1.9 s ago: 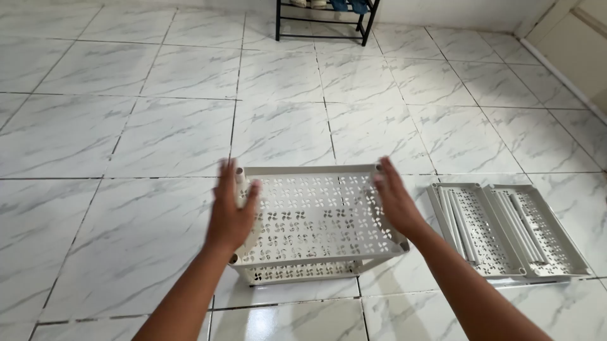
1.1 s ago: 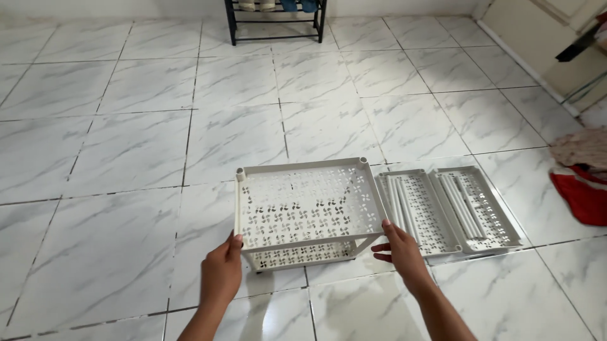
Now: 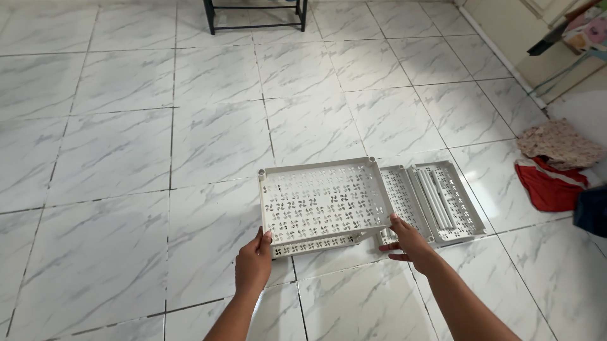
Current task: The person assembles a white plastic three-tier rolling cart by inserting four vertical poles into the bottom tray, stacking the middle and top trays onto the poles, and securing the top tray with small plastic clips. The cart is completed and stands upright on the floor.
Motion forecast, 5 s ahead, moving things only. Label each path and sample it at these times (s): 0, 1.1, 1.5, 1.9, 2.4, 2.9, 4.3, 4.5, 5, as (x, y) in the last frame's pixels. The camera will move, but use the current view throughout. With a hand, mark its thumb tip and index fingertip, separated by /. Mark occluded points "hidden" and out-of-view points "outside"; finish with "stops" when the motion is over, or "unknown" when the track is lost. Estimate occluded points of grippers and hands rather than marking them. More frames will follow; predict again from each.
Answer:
white two-tier cart frame: (322, 208) (328, 208) (329, 209) (322, 210) (319, 218) (323, 230) (315, 222) stops
white plastic pole: (388, 205) (388, 205) (388, 205) (388, 205) (388, 205) (388, 205) (397, 199) (426, 173) (399, 144)
left hand: (269, 235)/(263, 231) (262, 233)/(255, 239) (262, 235)/(255, 239) (258, 231)/(257, 238) (256, 234)/(253, 243) (261, 243)/(258, 250) (266, 213)/(250, 192) stops
right hand: (392, 216)/(392, 218) (396, 211)/(390, 208) (399, 214)/(390, 212) (391, 214)/(385, 215) (383, 221)/(378, 218) (385, 226)/(380, 224) (389, 224)/(391, 227) (400, 188)/(404, 182) (375, 166)/(379, 159)

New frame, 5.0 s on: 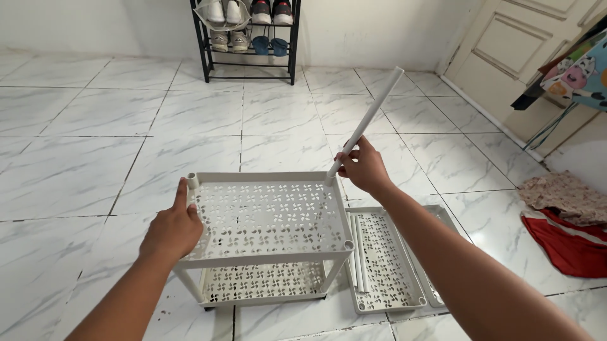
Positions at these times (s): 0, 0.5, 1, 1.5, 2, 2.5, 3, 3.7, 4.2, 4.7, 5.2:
white plastic pole: (366, 121) (346, 128) (342, 126) stops
white plastic pole: (361, 254) (361, 254) (361, 254) (361, 254) (361, 254) (361, 254) (362, 253) (378, 233) (348, 138) (203, 111) (184, 117)
left hand: (192, 208)/(180, 179) (191, 208)/(178, 179) (193, 209)/(179, 181) (193, 206)/(179, 179) (192, 207)/(179, 180) (192, 206)/(177, 180) (193, 206)/(177, 179) (193, 204)/(178, 178) (190, 203)/(173, 183) (194, 202)/(188, 201) (194, 203)/(188, 203)
right hand: (339, 153)/(346, 147) (332, 163)/(339, 151) (324, 163)/(333, 159) (328, 162)/(333, 164) (328, 162)/(332, 164) (353, 161)/(349, 164) (369, 276)/(370, 281) (368, 255)/(372, 254) (302, 178)/(303, 169) (190, 154)/(198, 148) (187, 159)/(195, 155)

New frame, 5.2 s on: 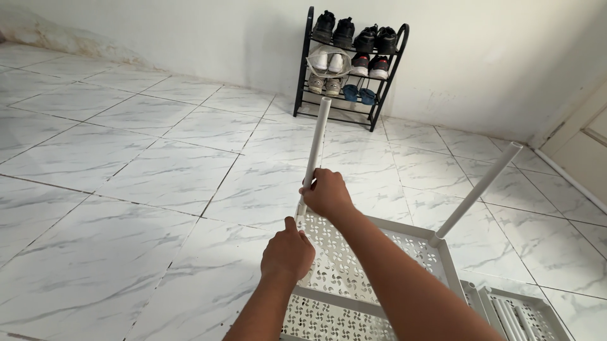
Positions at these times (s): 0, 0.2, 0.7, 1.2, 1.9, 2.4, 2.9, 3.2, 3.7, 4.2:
white two-tier cart frame: (365, 279) (359, 282) (370, 286) (373, 284) (360, 290) (359, 286) (351, 287) (353, 285) (346, 287) (344, 289)
white plastic pole: (476, 191) (476, 191) (476, 191) (476, 191) (476, 191) (466, 199) (462, 194) stops
white plastic pole: (450, 340) (450, 340) (450, 340) (450, 340) (450, 340) (450, 340) (450, 340) (447, 334) (501, 310) outside
left hand: (300, 233)/(292, 231) (302, 235)/(293, 229) (302, 234)/(293, 230) (305, 232)/(295, 228) (298, 238)/(287, 233) (296, 236)/(285, 232) (293, 235)/(282, 231) (294, 234)/(280, 232) stops
right hand: (302, 191)/(308, 188) (300, 192)/(309, 189) (299, 149)/(301, 175) (299, 158)/(309, 178) (464, 185)/(479, 191) (446, 189)/(442, 210) outside outside (457, 335)/(468, 328) (550, 258)/(555, 298)

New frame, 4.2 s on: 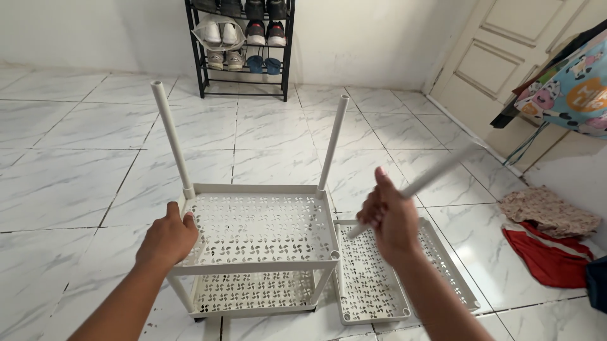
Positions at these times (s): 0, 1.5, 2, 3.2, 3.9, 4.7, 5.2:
white two-tier cart frame: (254, 248) (252, 249) (260, 249) (257, 243) (258, 244) (215, 255) (241, 266)
white plastic pole: (414, 189) (354, 208) (358, 204) (358, 204) (358, 204) (358, 204) (353, 220)
white plastic pole: (340, 275) hidden hidden (445, 91) (160, 186) (146, 208) (144, 225)
left hand: (188, 216)/(176, 217) (187, 214)/(175, 214) (191, 216)/(176, 217) (159, 233)/(190, 240) (170, 254)/(185, 272) (135, 250)/(152, 233) (175, 225)/(175, 252)
right hand: (381, 176)/(385, 206) (328, 207)/(346, 232) (383, 211)/(354, 222) (463, 45)/(447, 83) (141, 172)/(162, 206) (123, 214)/(144, 237) (330, 226)/(328, 245)

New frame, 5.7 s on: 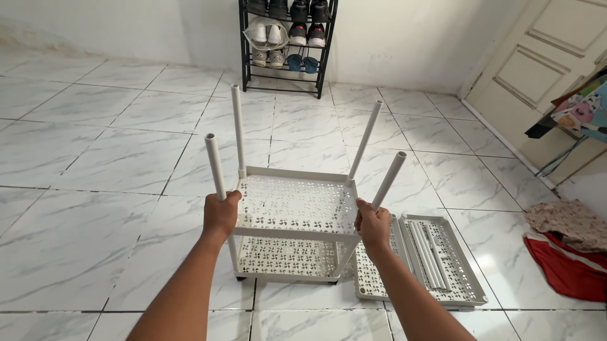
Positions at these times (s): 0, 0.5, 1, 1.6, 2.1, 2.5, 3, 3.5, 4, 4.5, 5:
white two-tier cart frame: (292, 224) (292, 220) (303, 208) (298, 202) (300, 189) stops
white plastic pole: (381, 193) (379, 191) (385, 181) stops
white perforated tray: (377, 265) (377, 265) (377, 265) (403, 216) outside outside outside outside outside (321, 0) outside
left hand: (237, 194)/(231, 211) (235, 193)/(233, 210) (237, 187)/(231, 207) (240, 195)/(231, 204) (202, 50)/(193, 65) (202, 12)/(209, 44) (212, 52)/(218, 77) (212, 76)/(217, 91) (213, 87)/(214, 100) (231, 63)/(233, 81) (233, 60)/(234, 83)
right hand: (360, 199)/(362, 223) (356, 197)/(357, 220) (388, 281)/(389, 293) (397, 268)/(395, 266) (490, 155)/(478, 166) (483, 97)/(471, 119) (421, 97)/(414, 118) (407, 101)/(404, 124) (406, 81)/(402, 116) (389, 69)/(381, 95) (390, 70)/(383, 92)

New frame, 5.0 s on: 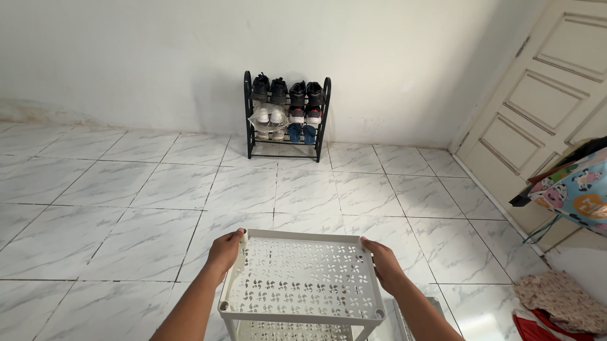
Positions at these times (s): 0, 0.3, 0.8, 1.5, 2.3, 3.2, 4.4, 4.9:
left hand: (243, 230)/(243, 237) (243, 230)/(248, 238) (234, 235)/(239, 246) (235, 298)/(244, 296) (235, 226)/(251, 236) (244, 224)/(258, 234) (223, 306)/(235, 326) (261, 247)/(244, 221)
right hand: (364, 240)/(361, 247) (366, 237)/(358, 250) (375, 244)/(370, 251) (391, 308)/(375, 304) (379, 233)/(365, 234) (371, 231)/(362, 231) (384, 313)/(374, 316) (349, 250)/(366, 227)

